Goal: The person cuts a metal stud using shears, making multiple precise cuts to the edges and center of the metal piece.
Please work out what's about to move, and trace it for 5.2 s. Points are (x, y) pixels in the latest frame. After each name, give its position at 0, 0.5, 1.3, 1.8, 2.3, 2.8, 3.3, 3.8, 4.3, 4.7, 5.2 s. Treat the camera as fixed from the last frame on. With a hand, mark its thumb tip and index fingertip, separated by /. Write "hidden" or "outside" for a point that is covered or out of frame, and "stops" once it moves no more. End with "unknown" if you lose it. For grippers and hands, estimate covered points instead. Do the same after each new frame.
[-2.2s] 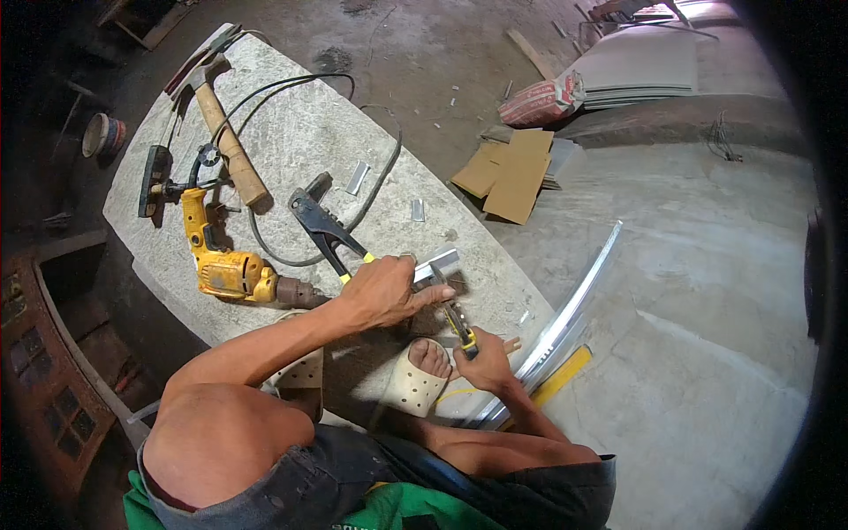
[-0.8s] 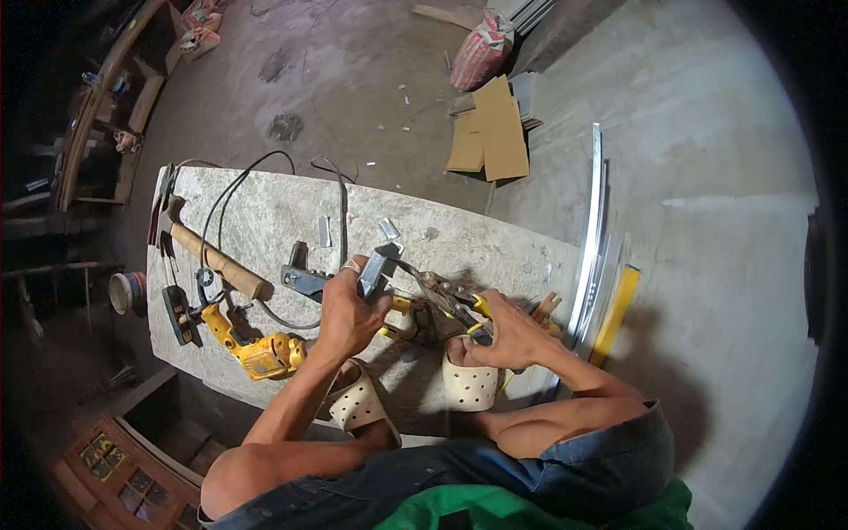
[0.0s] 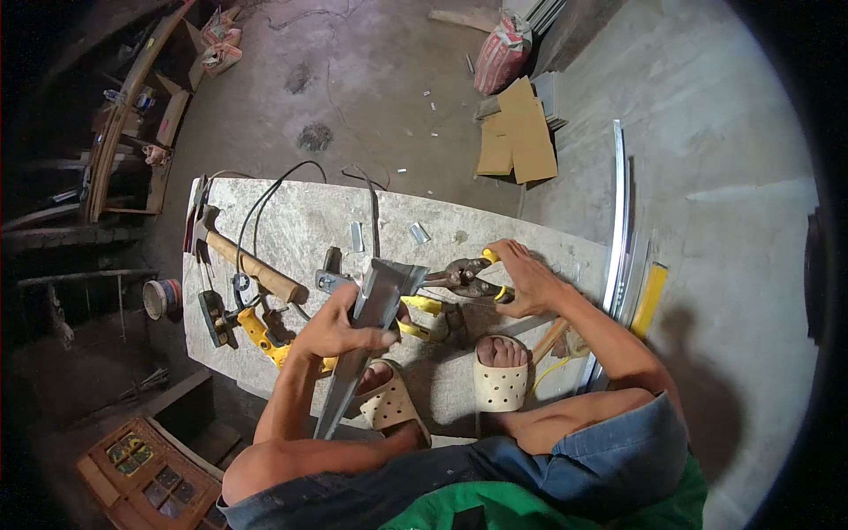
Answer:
silver metal stud: (368, 318) (389, 293) (392, 295) (403, 270) (362, 273) (392, 211) (430, 199) (436, 193) (429, 189) (438, 190) (431, 194)
yellow-handled tin snips: (466, 278) (477, 298) (489, 292) (503, 296) (455, 292) (403, 228) (441, 192) (444, 185) (444, 182) (447, 187) (444, 189)
left hand: (397, 326)/(392, 304) (379, 279)/(404, 291) (412, 285)/(392, 281) (419, 277)/(384, 273) (372, 293)/(374, 268) (408, 203)/(397, 249) (445, 197)/(421, 240) (446, 199)/(429, 235) stops
right hand: (498, 302)/(490, 247) (508, 339)/(503, 279) (516, 342)/(514, 288) (539, 349)/(548, 311) (474, 355)/(466, 334) (372, 267)/(398, 225) (389, 239)/(421, 199) (398, 225)/(428, 186) (399, 227)/(409, 205) (405, 229)/(413, 213) (404, 225)/(419, 207)

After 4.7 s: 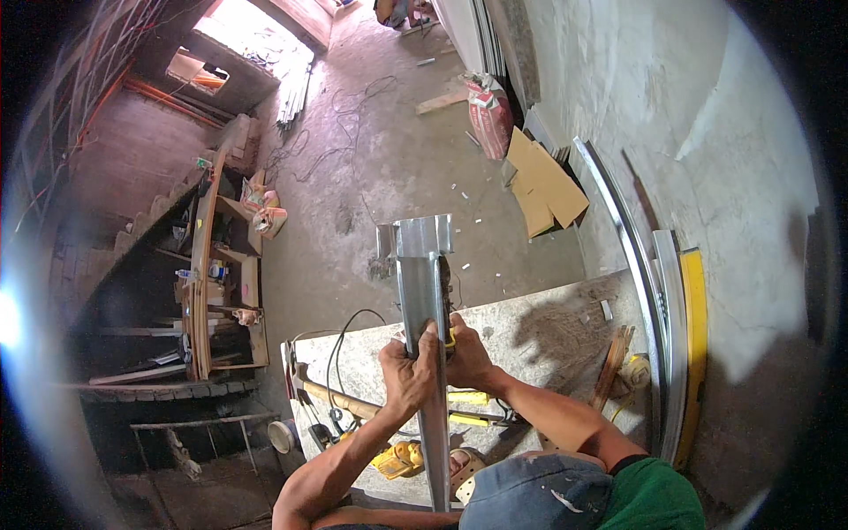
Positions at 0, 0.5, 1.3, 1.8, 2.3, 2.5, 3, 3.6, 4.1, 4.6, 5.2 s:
silver metal stud: (425, 321) (425, 323) (433, 324) (440, 326) (440, 328) (445, 328) (446, 329) (442, 330) (439, 333) (432, 332) (355, 373)
yellow-handled tin snips: (447, 305) (447, 306) (454, 300) (460, 289) (461, 291) (467, 285) (468, 282) (463, 286) (460, 286) (455, 280) (560, 271)
left hand: (431, 323)/(437, 352) (430, 325)/(436, 352) (435, 327)/(440, 353) (442, 328)/(439, 362) (442, 327)/(439, 362) (446, 329)/(437, 368) (449, 328)/(441, 364) (445, 331)/(436, 366) (440, 334)/(438, 365) (435, 336)/(431, 362) (371, 401)/(346, 373)
right hand: (424, 351)/(429, 335) (425, 348)/(434, 328) (426, 343)/(436, 323) (425, 344)/(435, 325) (429, 336)/(438, 325) (430, 337)/(441, 335) (431, 341)/(439, 325) (429, 340)/(440, 321) (428, 342)/(441, 323) (435, 330)/(446, 327) (563, 326)/(570, 306)

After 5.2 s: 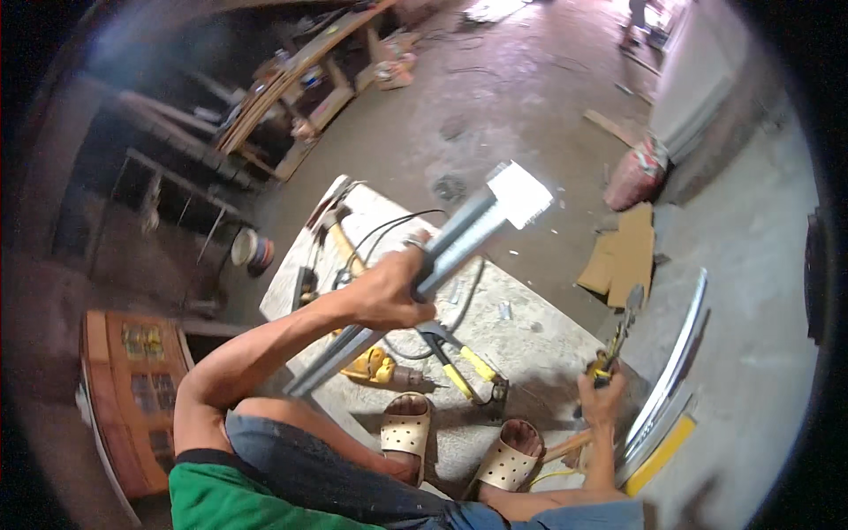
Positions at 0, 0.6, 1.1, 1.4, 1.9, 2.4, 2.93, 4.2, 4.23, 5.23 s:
silver metal stud: (431, 265) (351, 310) (353, 312) (352, 310) (356, 322) (357, 323) (357, 322) (361, 328) stops
yellow-handled tin snips: (619, 338) (597, 407) (579, 409) (553, 418) (543, 421) (534, 422) (530, 424) stops
left hand: (425, 303)/(419, 257) (406, 349)/(429, 318) (381, 335)/(400, 314) (388, 351)/(403, 321) (399, 350)/(402, 340) (397, 357)/(405, 340) (392, 363)/(404, 341) (401, 352)/(406, 353) (401, 354)/(404, 353) (409, 362)/(411, 359)
right hand: (585, 377)/(600, 367) (593, 445)/(603, 413) (597, 448)/(588, 413) (580, 463)/(560, 433) (570, 462)/(552, 432) (564, 460)/(541, 432) (560, 459)/(546, 435) (547, 460)/(554, 445) (547, 460)/(554, 445) (543, 463)/(550, 451)

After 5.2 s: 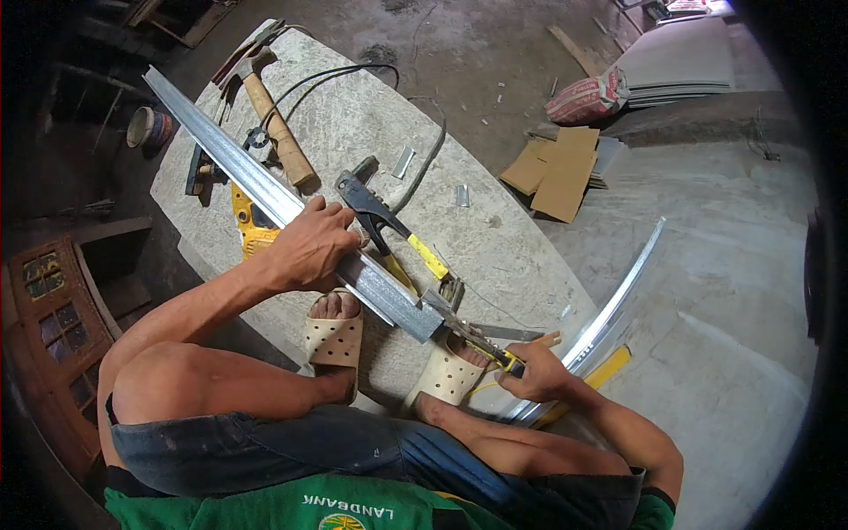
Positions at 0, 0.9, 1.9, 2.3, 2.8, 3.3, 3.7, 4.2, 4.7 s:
silver metal stud: (284, 207) (283, 208) (301, 187) (339, 162) (331, 155) (342, 146) (353, 146) (363, 186) (377, 213)
yellow-handled tin snips: (480, 339) (483, 327) (575, 252) (543, 279) (540, 286) (553, 267) (555, 260) (586, 271) (551, 291)
left hand: (342, 251)/(342, 246) (343, 247)/(342, 247) (361, 223)/(376, 201) (424, 233)/(450, 201) (478, 242)/(508, 207) (261, 155)/(269, 95) (221, 133)/(229, 100) (274, 221)/(270, 191) (325, 250)/(311, 216)
right hand: (499, 379)/(502, 364) (506, 354)/(519, 325) (559, 290)/(539, 262) (526, 310)/(507, 286) (566, 273)/(525, 257) (579, 254)/(550, 228) (581, 249)/(552, 222) (605, 270)/(571, 250) (559, 297)/(523, 280)

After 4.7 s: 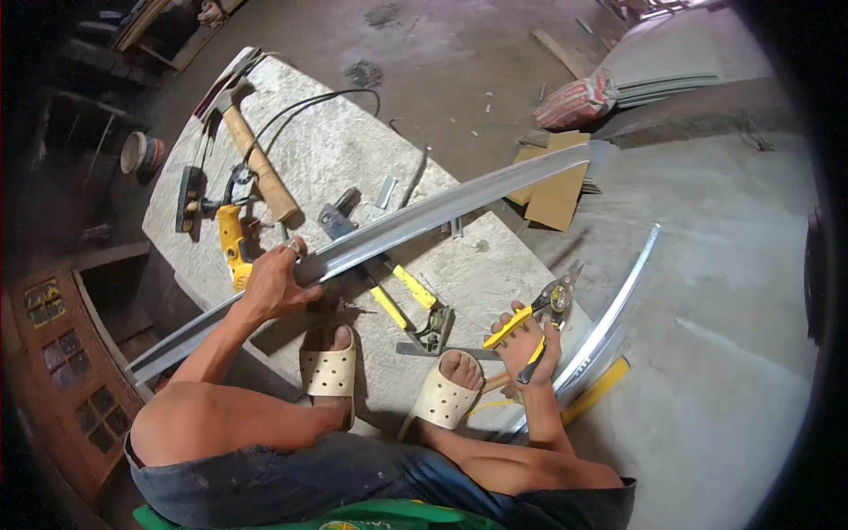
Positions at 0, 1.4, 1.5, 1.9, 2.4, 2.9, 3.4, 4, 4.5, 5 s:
silver metal stud: (364, 244) (355, 248) (356, 247) (363, 244) (364, 246) (364, 249) (372, 254) (417, 248) (429, 248) (450, 258)
yellow-handled tin snips: (543, 311) (454, 321) (451, 317) (438, 311) (424, 309) (422, 307) (416, 312) (423, 321) (414, 320) (407, 326)
left hand: (314, 283)/(299, 250) (337, 280)/(348, 247) (344, 276)/(351, 249) (358, 269)/(350, 247) (355, 269)/(350, 254) (356, 271)/(348, 258) (353, 272)/(351, 257) (365, 305)/(387, 254) (367, 311)/(390, 263) (358, 325)/(375, 284)
right hand: (551, 318)/(514, 302) (458, 362)/(465, 336) (456, 359)/(460, 342) (450, 362)/(459, 359) (443, 359)/(445, 346) (440, 357)/(446, 347) (431, 357)/(441, 350) (427, 370)/(446, 346) (426, 370)/(439, 337) (414, 369)/(429, 332)

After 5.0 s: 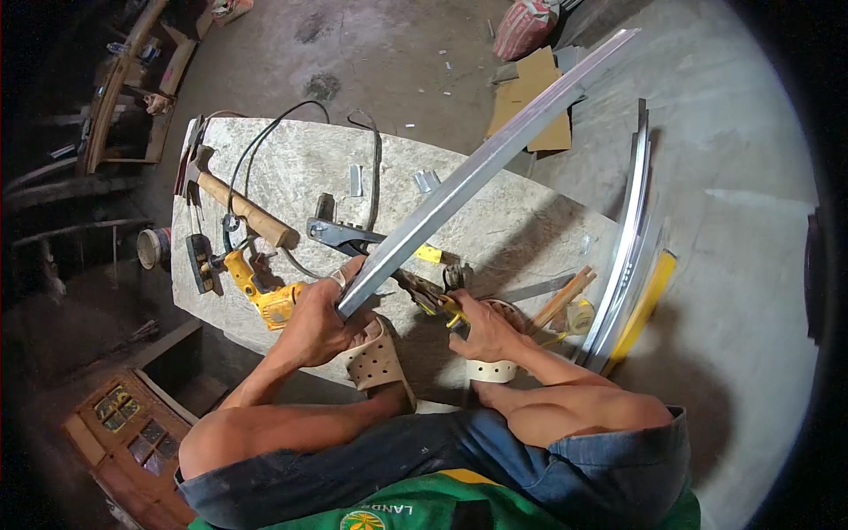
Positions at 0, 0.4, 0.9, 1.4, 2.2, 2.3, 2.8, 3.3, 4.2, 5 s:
silver metal stud: (431, 215) (412, 201) (355, 206) (392, 221) (392, 225) (393, 226) (397, 231) (404, 234) (416, 238) (404, 232)
yellow-handled tin snips: (431, 295) (421, 287) (453, 301) (442, 296) (447, 296) (445, 297) (446, 298) (446, 299) (447, 301) (451, 293)
left hand: (368, 309)/(370, 266) (369, 300)/(351, 258) (311, 241)/(342, 263) (350, 251)/(357, 289) (350, 248)/(378, 274) (351, 250)/(376, 276) (369, 259)/(378, 287) (381, 262)/(372, 297) (389, 274)/(372, 306) (396, 310)/(366, 293)
right hand: (451, 335)/(455, 294) (444, 324)/(455, 298) (489, 347)/(480, 305) (481, 345)/(474, 296) (484, 345)/(476, 300) (482, 345)/(475, 299) (483, 345)/(478, 296) (482, 344)/(473, 302) (475, 341)/(471, 301) (473, 336)/(476, 299)

